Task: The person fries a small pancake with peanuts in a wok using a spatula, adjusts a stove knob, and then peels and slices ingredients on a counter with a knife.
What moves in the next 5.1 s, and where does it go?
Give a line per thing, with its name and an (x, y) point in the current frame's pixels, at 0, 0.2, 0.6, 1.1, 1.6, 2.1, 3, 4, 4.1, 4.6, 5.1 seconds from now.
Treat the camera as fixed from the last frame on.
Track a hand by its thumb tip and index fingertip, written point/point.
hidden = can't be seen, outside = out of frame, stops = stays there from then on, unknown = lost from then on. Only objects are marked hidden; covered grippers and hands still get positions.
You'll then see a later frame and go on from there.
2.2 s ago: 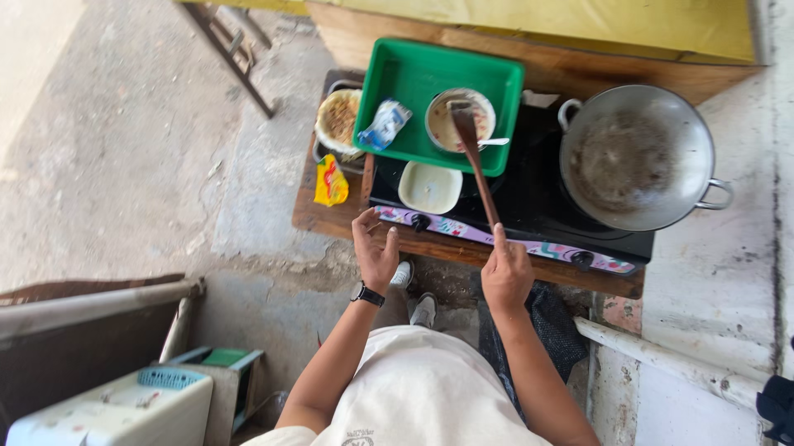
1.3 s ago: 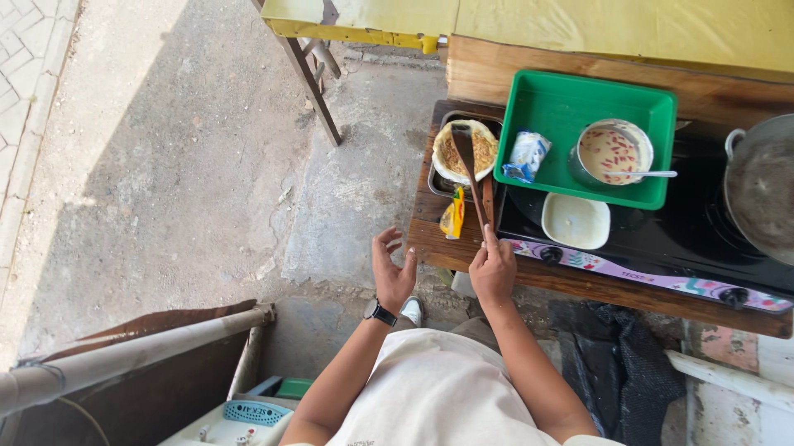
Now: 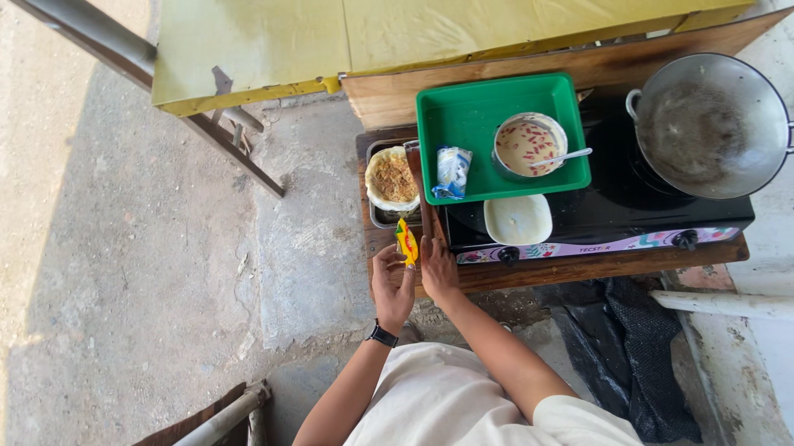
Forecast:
wooden spatula: (422, 201) (427, 201) (424, 199) (438, 205) (438, 205) (438, 205) (438, 205) (438, 205) (438, 205) hidden hidden
metal bowl of batter: (530, 146) (530, 146) (530, 146) (530, 146) (530, 146) (530, 146) (509, 155) (600, 153) (618, 153) (675, 134) (672, 113)
metal spoon: (561, 157) (561, 157) (561, 157) (561, 157) (561, 157) (561, 157) (561, 157) (637, 171) (656, 171) (767, 124) (752, 110)
left hand: (411, 267)/(396, 247) (429, 258)/(416, 238) (433, 245)/(422, 224) (452, 236)/(441, 216) (481, 177)/(472, 174) (496, 207)/(490, 209) (483, 178)/(476, 181) (564, 170)/(558, 162) (580, 172)/(575, 164) (645, 145)/(638, 138) (651, 117)/(632, 111)
right hand: (428, 266)/(426, 236) (424, 265)/(429, 237) (424, 266)/(429, 243) (437, 275)/(434, 255) (557, 180)/(559, 180) (541, 207)/(546, 206) (535, 170)/(531, 180) (633, 173)/(620, 179) (654, 172)/(641, 175) (791, 112)/(772, 117) (780, 103)/(762, 104)

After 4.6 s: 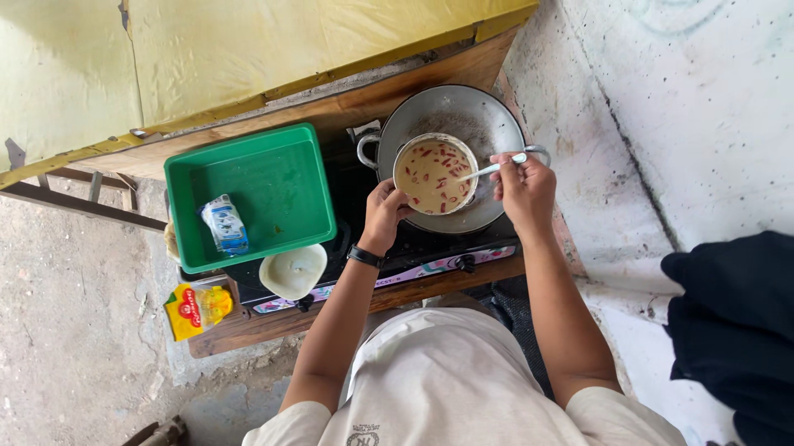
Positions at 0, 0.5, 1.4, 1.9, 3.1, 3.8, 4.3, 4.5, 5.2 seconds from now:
metal bowl of batter: (435, 175) (446, 147) (432, 148) (433, 148) (427, 147) (429, 147) (435, 143) stops
metal spoon: (491, 168) (499, 144) (493, 140) (491, 143) (501, 139) (501, 138) (510, 131) (515, 130) (518, 132)
left hand: (404, 191)/(408, 179) (418, 157)/(413, 147) (405, 139)/(406, 145) (414, 136)/(405, 145) (410, 137)/(403, 147) (410, 136)/(405, 148) (408, 135)/(399, 139) (411, 131)/(398, 134) (419, 130)/(394, 130)
right hand: (503, 158)/(493, 161) (516, 138)/(505, 139) (516, 131)/(504, 131) (514, 134)/(503, 135) (532, 132)/(521, 133) (534, 131)/(521, 133) (546, 127)/(534, 127) (553, 127)/(541, 126) (555, 129)/(542, 128)

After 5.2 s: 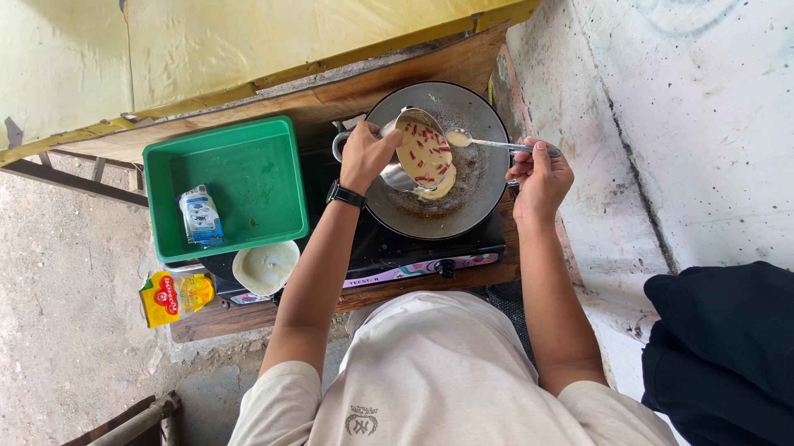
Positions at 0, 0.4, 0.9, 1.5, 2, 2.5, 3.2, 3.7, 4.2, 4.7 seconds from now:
wooden spatula: hidden hidden hidden hidden hidden hidden (205, 270) (205, 270) (228, 243) (241, 235)
metal bowl of batter: (413, 151) (416, 154) (421, 155) (416, 158) (405, 167) (311, 184) (280, 193) (259, 193) stops
metal spoon: (501, 145) (497, 148) (484, 142) (443, 181) (449, 175) (348, 175) (311, 188) (287, 191) stops
left hand: (397, 137)/(375, 133) (392, 141)/(382, 141) (392, 147)/(385, 145) (389, 160)/(376, 157) (377, 180)/(370, 174) (297, 205)/(298, 199) (272, 212)/(268, 204) (209, 233)/(213, 233) (243, 278)/(245, 276) (250, 273)/(253, 283)
right hand: (541, 143)/(528, 142) (536, 146)/(523, 144) (510, 148)/(501, 143) (467, 193)/(463, 189) (467, 189)/(466, 173) (440, 204)/(433, 198) (343, 240)/(338, 238) (317, 255)/(315, 253) (251, 275)/(251, 273) (251, 281)/(251, 280)

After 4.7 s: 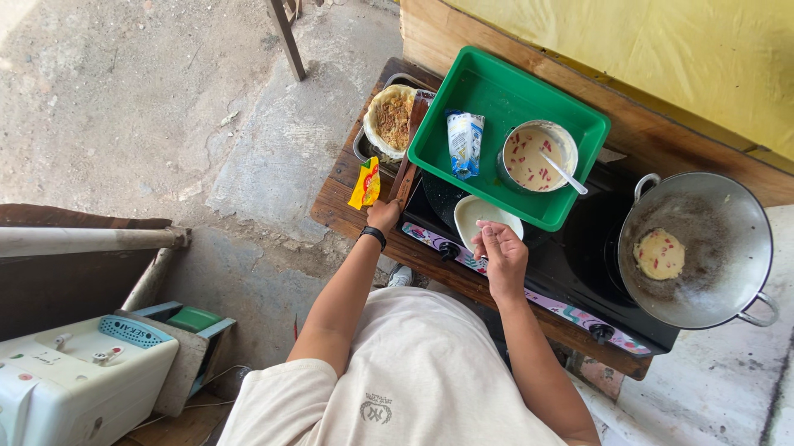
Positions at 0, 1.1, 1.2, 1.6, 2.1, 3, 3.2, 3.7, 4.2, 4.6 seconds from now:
wooden spatula: (409, 159) (424, 115) (469, 121) (612, 171) (714, 257) (764, 326) (761, 340) (705, 331) (700, 317) (725, 349)
left hand: (397, 197)/(383, 205) (415, 193)/(418, 195) (447, 200)/(448, 202) (555, 249)/(552, 246) (645, 325)/(642, 320) (664, 279)/(659, 279) (671, 278)/(665, 277) (648, 271)/(644, 271) (632, 271)/(628, 270) (635, 269)/(631, 270)
right hand: (485, 229)/(478, 226) (460, 234)/(453, 229) (471, 234)/(465, 222) (564, 245)/(554, 232) (657, 304)/(655, 292) (764, 380)/(774, 363) (763, 392)/(771, 373) (718, 385)/(720, 365) (704, 371)/(711, 352) (731, 401)/(737, 381)

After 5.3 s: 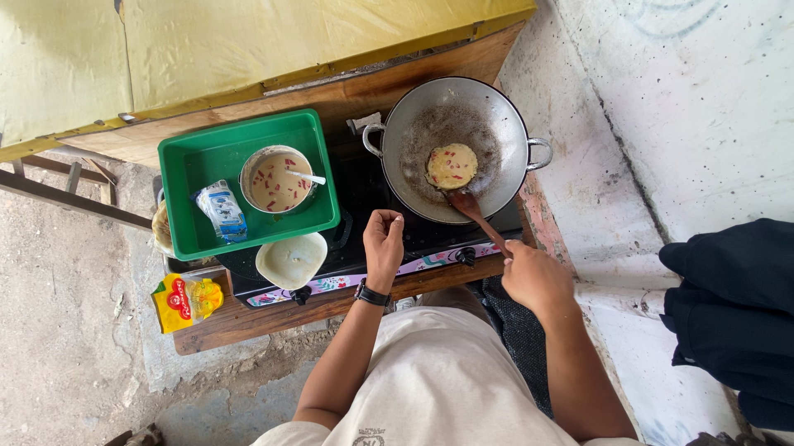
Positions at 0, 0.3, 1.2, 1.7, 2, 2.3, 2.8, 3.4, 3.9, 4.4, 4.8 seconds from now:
wooden spatula: (484, 224) (489, 219) (486, 231) (474, 226) (489, 222) (470, 206) (475, 203) (475, 190) (505, 173) (525, 199) (499, 220)
right hand: (510, 261)/(511, 247) (509, 253)/(511, 236) (513, 273)/(516, 261) (497, 261)/(500, 242) (515, 263)/(518, 243) (490, 245)/(493, 225) (493, 242)/(497, 223) (506, 220)/(503, 201) (527, 205)/(525, 188) (546, 234)/(548, 217) (526, 255)/(524, 238)

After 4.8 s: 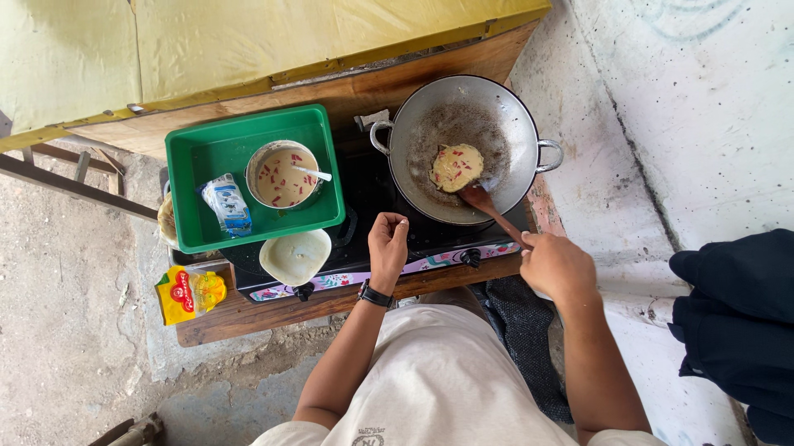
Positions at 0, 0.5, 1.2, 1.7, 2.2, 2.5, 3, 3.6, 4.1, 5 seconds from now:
wooden spatula: (500, 219) (504, 203) (482, 194) (498, 218) (512, 215) (491, 205) (498, 201) (473, 207) (335, 240) (177, 250)
left hand: (403, 219)/(404, 222) (402, 220)/(403, 224) (408, 219)/(408, 223) (412, 218)/(412, 222) (410, 219)/(410, 223) (405, 220)/(409, 232) (406, 233)/(409, 253) (389, 252)/(403, 266) (284, 291)/(309, 298) (115, 375)/(139, 375)
right hand: (527, 255)/(526, 238) (526, 239)/(526, 221) (504, 233)/(506, 214) (524, 256)/(527, 236) (532, 255)/(537, 235) (510, 252)/(521, 235) (511, 254)/(518, 240) (493, 264)/(492, 255) (364, 295)/(363, 282) (196, 285)/(202, 278)

